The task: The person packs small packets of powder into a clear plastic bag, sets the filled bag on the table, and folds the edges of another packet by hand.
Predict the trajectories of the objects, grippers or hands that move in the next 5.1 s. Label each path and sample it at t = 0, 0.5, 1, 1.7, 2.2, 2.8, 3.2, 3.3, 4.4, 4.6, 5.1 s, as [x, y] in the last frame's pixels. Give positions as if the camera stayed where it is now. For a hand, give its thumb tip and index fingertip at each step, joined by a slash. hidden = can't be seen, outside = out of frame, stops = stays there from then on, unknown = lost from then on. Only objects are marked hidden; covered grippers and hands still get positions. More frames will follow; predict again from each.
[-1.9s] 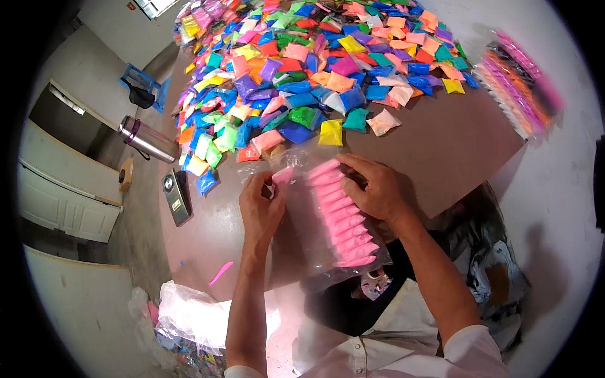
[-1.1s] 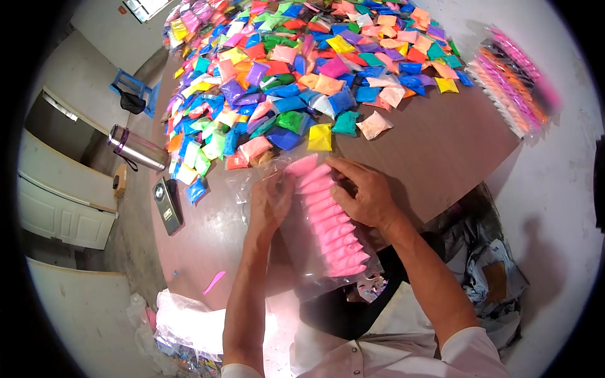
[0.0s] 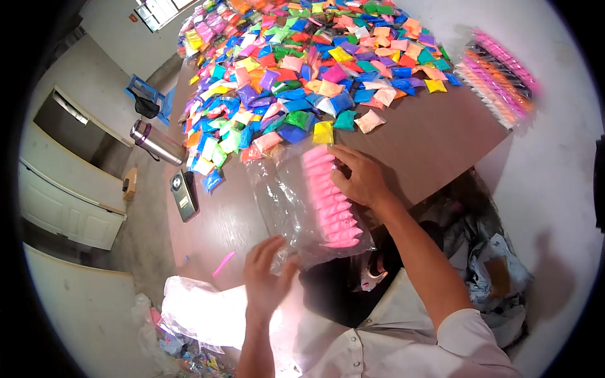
clear plastic bag of pink packets: [314, 201] [320, 205] [322, 201] [313, 197] [311, 199] [298, 190] [296, 191] [295, 191] [276, 195] stops
pink powder packet: [315, 153] [360, 176] [363, 176] [352, 178] [354, 182] [347, 190] [342, 187] [339, 186] [304, 190] stops
left hand: [294, 257]/[281, 242] [252, 227]/[240, 215] [296, 250]/[279, 233] [268, 241]/[254, 226] [261, 239]/[255, 228] [251, 207]/[248, 199] [248, 167]/[246, 165] [251, 166]/[250, 163] [243, 163]/[244, 162] stops
right hand: [336, 172]/[332, 150] [357, 223]/[365, 201] [392, 245]/[394, 230] [467, 250]/[467, 243] [482, 220]/[479, 211] [324, 156]/[323, 140] [265, 181]/[270, 165] [262, 185]/[266, 169] [257, 198]/[252, 185] [258, 199]/[253, 185] [257, 199]/[260, 186]

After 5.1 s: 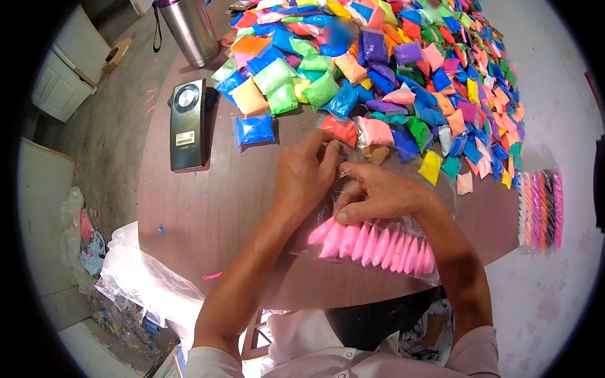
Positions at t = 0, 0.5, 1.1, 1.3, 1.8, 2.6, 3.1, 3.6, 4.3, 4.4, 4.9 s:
clear plastic bag of pink packets: [374, 232] [380, 220] [380, 224] [378, 225] [364, 231] [366, 238] [365, 240] [371, 236] [376, 237] [375, 236] [383, 236]
pink powder packet: [429, 258] [429, 259] [427, 265] [425, 267] [424, 266] [425, 270] [424, 269] [427, 271] [428, 275] [427, 274] [433, 274]
left hand: [335, 144]/[333, 141] [331, 143]/[329, 135] stops
right hand: [341, 220]/[336, 190] [343, 252]/[351, 216] [317, 262]/[327, 216] [316, 245]/[340, 189] [333, 212]/[332, 186] [364, 234]/[355, 204] [364, 230]/[346, 203] [405, 254]/[397, 207] [424, 264]/[418, 225] [421, 260]/[417, 227] [435, 247]/[430, 224]

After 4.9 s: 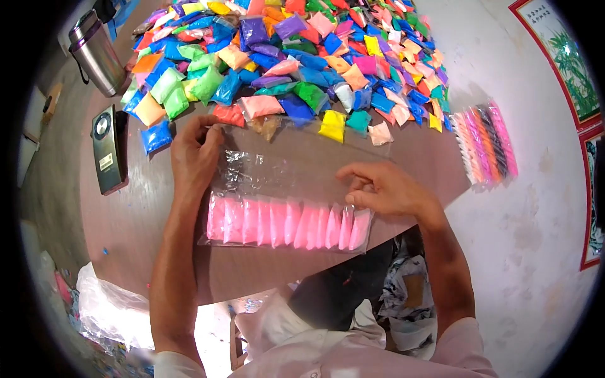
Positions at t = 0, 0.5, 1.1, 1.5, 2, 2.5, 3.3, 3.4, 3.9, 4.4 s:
clear plastic bag of pink packets: [291, 203] [302, 201] [321, 196] [321, 208] [328, 231] [323, 241] [321, 241] [320, 241] [318, 237] [307, 228]
pink powder packet: [360, 230] [362, 227] [365, 225] [362, 235] [366, 251] hidden hidden hidden hidden hidden
left hand: [216, 125]/[216, 120] [217, 128]/[217, 123] [274, 217]/[265, 192] [289, 265]/[270, 226] [293, 289]/[269, 252] [291, 289]/[273, 258] [289, 289]/[282, 257] [285, 289]/[273, 260] [284, 291]/[262, 258] [274, 238]/[242, 242]
right hand: [352, 200]/[342, 180] [322, 245]/[331, 213] [285, 247]/[299, 205] [289, 260]/[301, 226] [299, 282]/[314, 249] [327, 288]/[341, 253] [329, 287]/[340, 251] [329, 286]/[339, 251] [330, 283]/[337, 248] [333, 246]/[348, 226]

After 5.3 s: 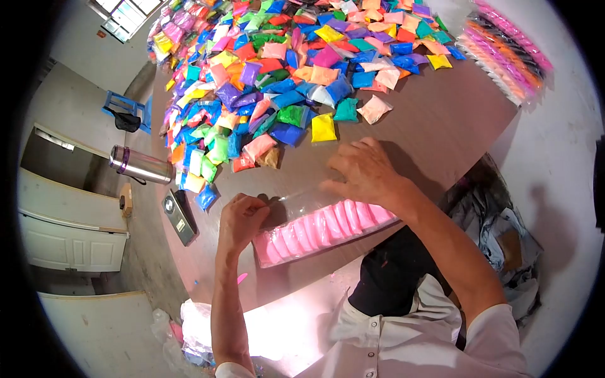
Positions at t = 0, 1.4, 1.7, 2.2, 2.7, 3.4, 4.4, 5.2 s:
clear plastic bag of pink packets: [320, 224] [336, 236] [339, 236] [342, 236] [343, 244] [333, 250] [336, 246] [463, 125]
left hand: [265, 211]/[261, 201] [267, 245]/[269, 241] [267, 245]/[270, 240] [271, 246]/[274, 241] [290, 264]/[282, 254] [302, 276]/[287, 257] [304, 276]/[288, 252] [316, 265]/[288, 244]
right hand: [328, 184]/[335, 166] [381, 197]/[386, 195] [393, 189]/[388, 189] [402, 191]/[391, 188] [396, 234]/[397, 196] [342, 261]/[339, 216] [349, 259]/[339, 232] [476, 151]/[483, 121]

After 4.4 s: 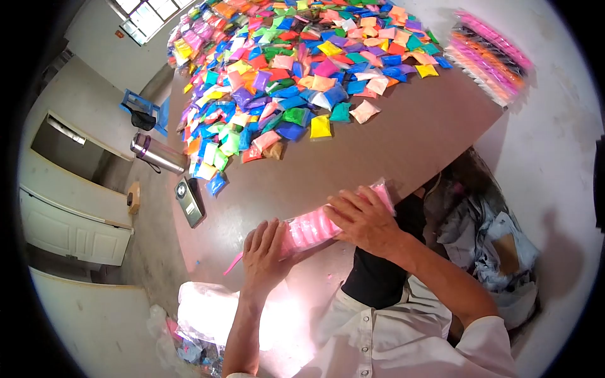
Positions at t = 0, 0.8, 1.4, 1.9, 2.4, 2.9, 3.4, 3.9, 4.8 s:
clear plastic bag of pink packets: [326, 223] [435, 117] [485, 17] [493, 27] [498, 35] stops
left hand: [297, 253]/[283, 225] [308, 242]/[285, 222] [309, 233]/[290, 218] unknown
right hand: [338, 236]/[328, 208] [449, 139]/[454, 112] [507, 45]/[511, 33] unknown

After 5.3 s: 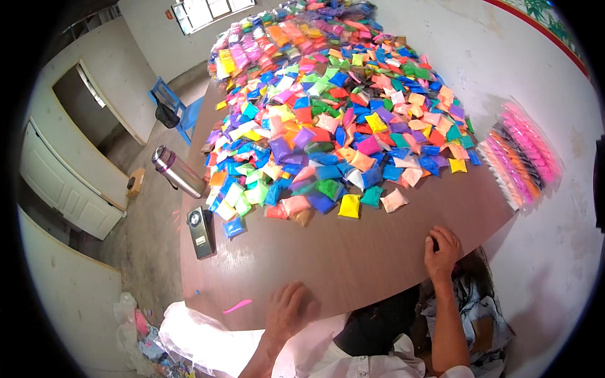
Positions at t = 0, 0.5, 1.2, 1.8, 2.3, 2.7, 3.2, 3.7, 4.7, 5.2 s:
light green powder packet: [243, 205] [243, 205] [243, 205] [245, 207] [234, 211] [311, 261] [364, 258] [369, 260] stops
left hand: [314, 304]/[305, 289] [312, 304]/[304, 289] [310, 303]/[304, 293] [253, 213]/[242, 205] [231, 211]/[231, 208] [296, 262]/[301, 258] [356, 268]/[358, 264] [361, 265]/[359, 262] [364, 250]/[364, 251] [364, 248]/[368, 249]
right hand: [430, 241]/[433, 234] [430, 241]/[432, 234] [430, 241]/[433, 234] [432, 240]/[435, 235] [434, 238]/[435, 235] [419, 243]/[422, 236] [372, 258]/[371, 251] [375, 259]/[376, 254] stops

